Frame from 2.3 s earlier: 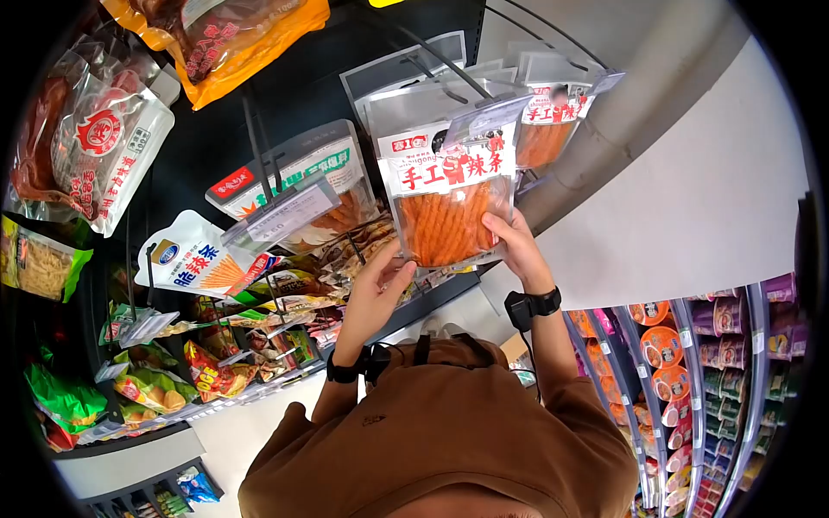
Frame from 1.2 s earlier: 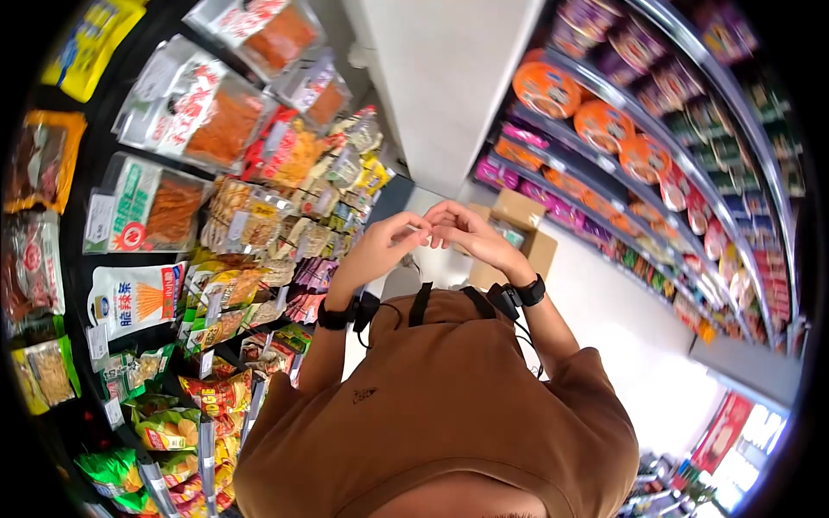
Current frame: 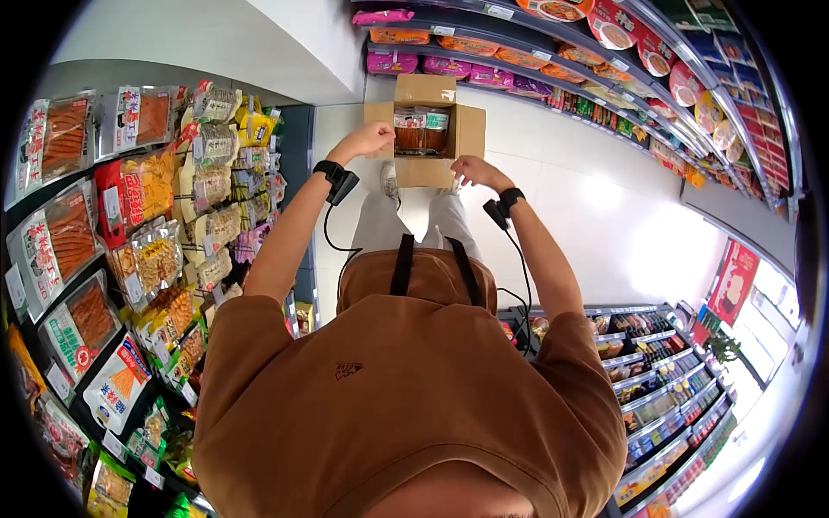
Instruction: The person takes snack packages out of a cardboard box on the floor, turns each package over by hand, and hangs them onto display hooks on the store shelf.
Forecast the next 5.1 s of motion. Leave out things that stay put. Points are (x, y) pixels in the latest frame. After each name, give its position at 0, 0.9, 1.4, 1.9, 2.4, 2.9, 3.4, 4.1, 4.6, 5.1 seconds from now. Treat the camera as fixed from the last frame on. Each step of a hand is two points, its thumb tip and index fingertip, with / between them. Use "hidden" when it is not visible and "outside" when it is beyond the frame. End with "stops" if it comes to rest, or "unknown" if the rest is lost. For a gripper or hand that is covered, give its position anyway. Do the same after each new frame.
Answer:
left hand: (395, 131)/(392, 135) (415, 142)/(416, 146) (410, 147)/(409, 147) (369, 139)/(372, 142) (376, 108)/(379, 111) (421, 126)/(420, 128) (419, 127)/(416, 130) (420, 131)/(419, 133) (413, 133)/(407, 131) (398, 137)/(392, 119)
right hand: (457, 164)/(454, 168) (450, 125)/(450, 128) (432, 133)/(431, 130) (435, 144)/(433, 145) (445, 136)/(444, 139) (433, 124)/(434, 118) (430, 121)/(433, 111) (429, 114)/(428, 113) (431, 130)/(431, 132) (422, 136)/(422, 136)

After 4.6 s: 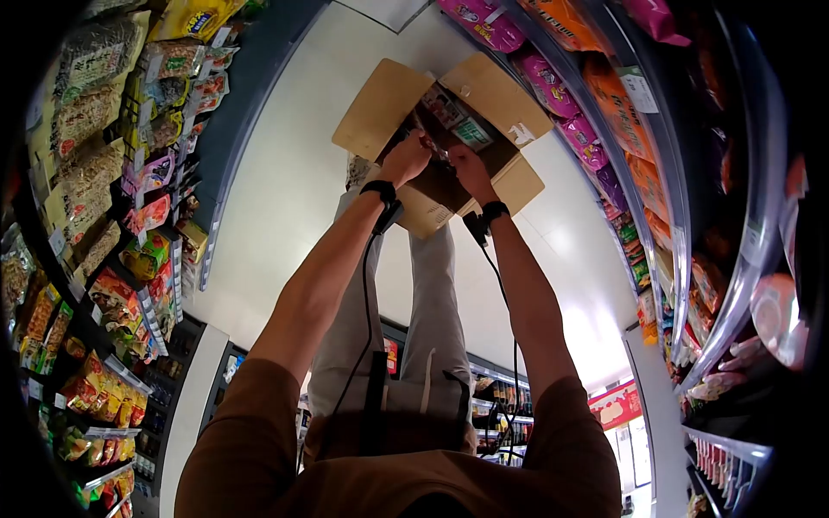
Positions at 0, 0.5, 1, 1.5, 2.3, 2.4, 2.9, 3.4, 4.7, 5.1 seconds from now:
red and white spicy strip packet: (434, 142) (416, 162) outside outside outside outside outside outside outside outside
left hand: (424, 146)/(420, 132) (393, 165)/(407, 123) (259, 325)/(203, 235) outside outside outside outside outside outside outside
right hand: (452, 152)/(450, 151) (432, 182)/(431, 178) (357, 444)/(352, 426) outside outside outside outside outside outside outside

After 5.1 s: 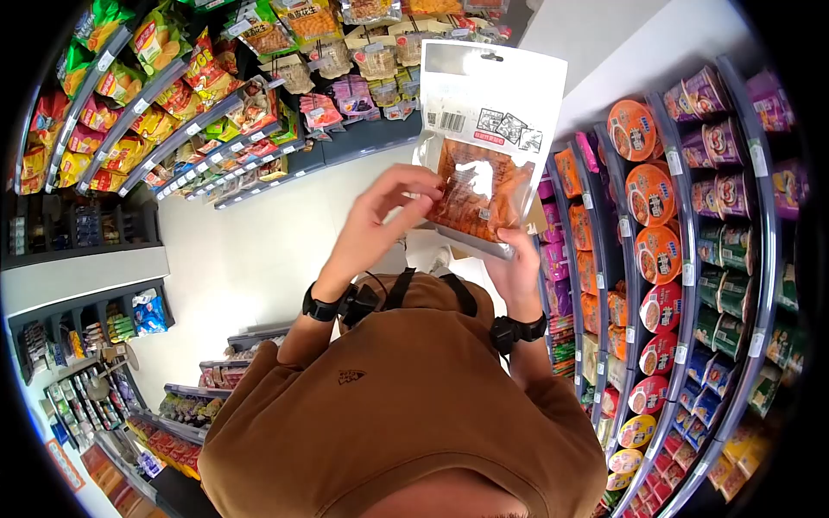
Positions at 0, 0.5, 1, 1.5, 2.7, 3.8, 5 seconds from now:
red and white spicy strip packet: (486, 149) (447, 99) (423, 101) (429, 87) (418, 94) (415, 140) (543, 201)
left hand: (427, 204)/(435, 177) (374, 141)/(379, 118) (356, 131)/(362, 123) (371, 134)/(380, 123) (362, 150)/(373, 138) (368, 186)/(378, 177) (499, 238)/(500, 225)
right hand: (503, 227)/(489, 187) (481, 184)/(456, 150) (450, 178)/(435, 158) (453, 161)/(437, 146) (432, 173)/(414, 144) (429, 203)/(417, 184) (541, 268)/(541, 245)

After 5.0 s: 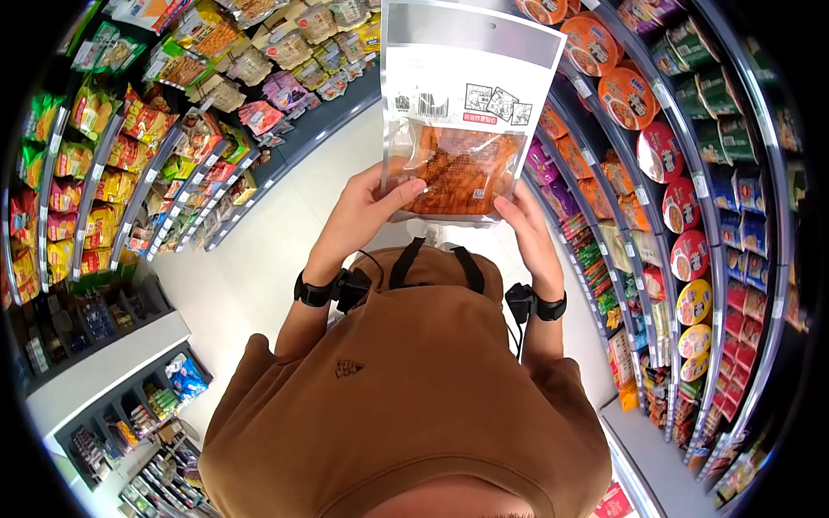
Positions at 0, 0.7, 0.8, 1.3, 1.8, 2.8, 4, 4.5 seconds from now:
red and white spicy strip packet: (462, 117) (285, 149) (237, 178) (211, 54) outside outside outside outside
left hand: (420, 182)/(422, 166) (324, 205)/(326, 181) (290, 223)/(293, 195) (263, 120)/(261, 78) (243, 80)/(242, 59) outside outside outside
right hand: (496, 197)/(490, 170) (396, 207)/(389, 167) (361, 227)/(349, 186) (271, 146)/(286, 56) (334, 55)/(327, 43) outside outside outside

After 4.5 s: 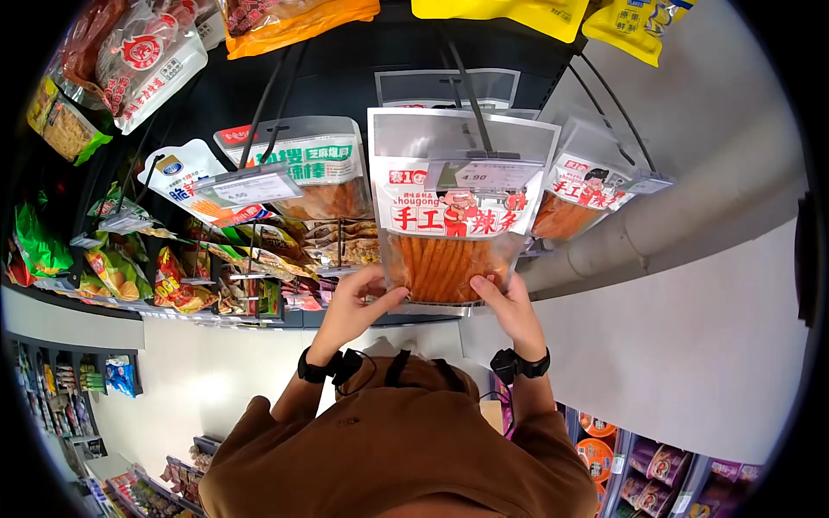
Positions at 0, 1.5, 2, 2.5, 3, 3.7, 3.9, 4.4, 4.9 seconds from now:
red and white spicy strip packet: (456, 210) (457, 200) (453, 185) (450, 196) (438, 178) stops
left hand: (401, 292)/(393, 283) (402, 273)/(405, 258) (395, 239)/(400, 224) (397, 258)/(399, 241) (367, 302)/(372, 277) (380, 418)/(389, 413) (403, 438)/(410, 434) (458, 475)/(453, 474) (462, 446)/(457, 447)
right hand: (475, 277)/(472, 273) (477, 255)/(471, 255) (470, 226)/(464, 214) (468, 243)/(463, 232) (465, 299)/(476, 278) (386, 419)/(385, 412) (405, 441)/(403, 434) (448, 478)/(447, 474) (441, 490)/(438, 489)

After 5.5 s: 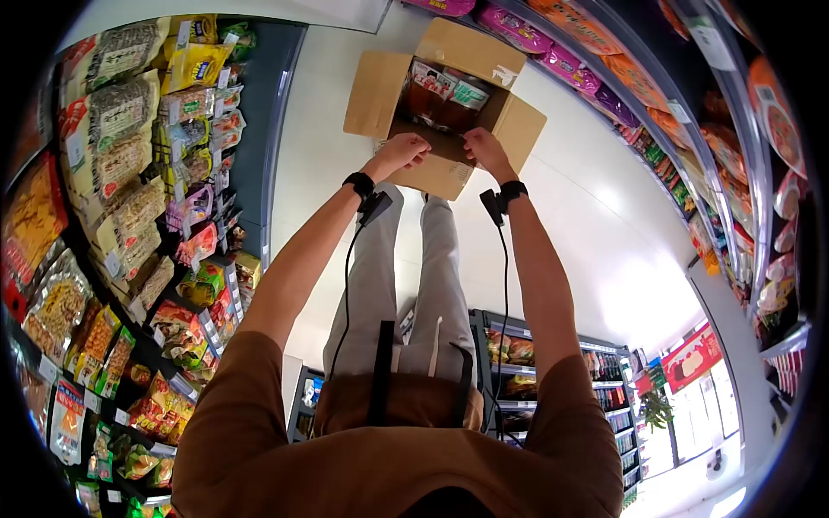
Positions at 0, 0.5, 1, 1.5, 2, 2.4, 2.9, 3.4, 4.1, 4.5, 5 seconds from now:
red and white spicy strip packet: (430, 91) (430, 91) (430, 91) (430, 91) (433, 84) (429, 89) (432, 106) (464, 181) outside outside outside
left hand: (427, 140)/(428, 148) (417, 126)/(419, 132) (422, 111)/(421, 113) (433, 99)/(433, 102) (432, 93)/(431, 88) (431, 103)/(426, 95) (424, 123)/(423, 124) (393, 177)/(390, 176) (310, 475)/(287, 453) (329, 508)/(311, 496) outside/(292, 510)
right hand: (468, 132)/(465, 134) (451, 131)/(450, 134) (451, 102)/(458, 97) (448, 97)/(453, 90) (446, 91)/(451, 86) (442, 94)/(444, 89) (443, 119)/(441, 122) (476, 183)/(474, 184) outside/(415, 505) outside outside

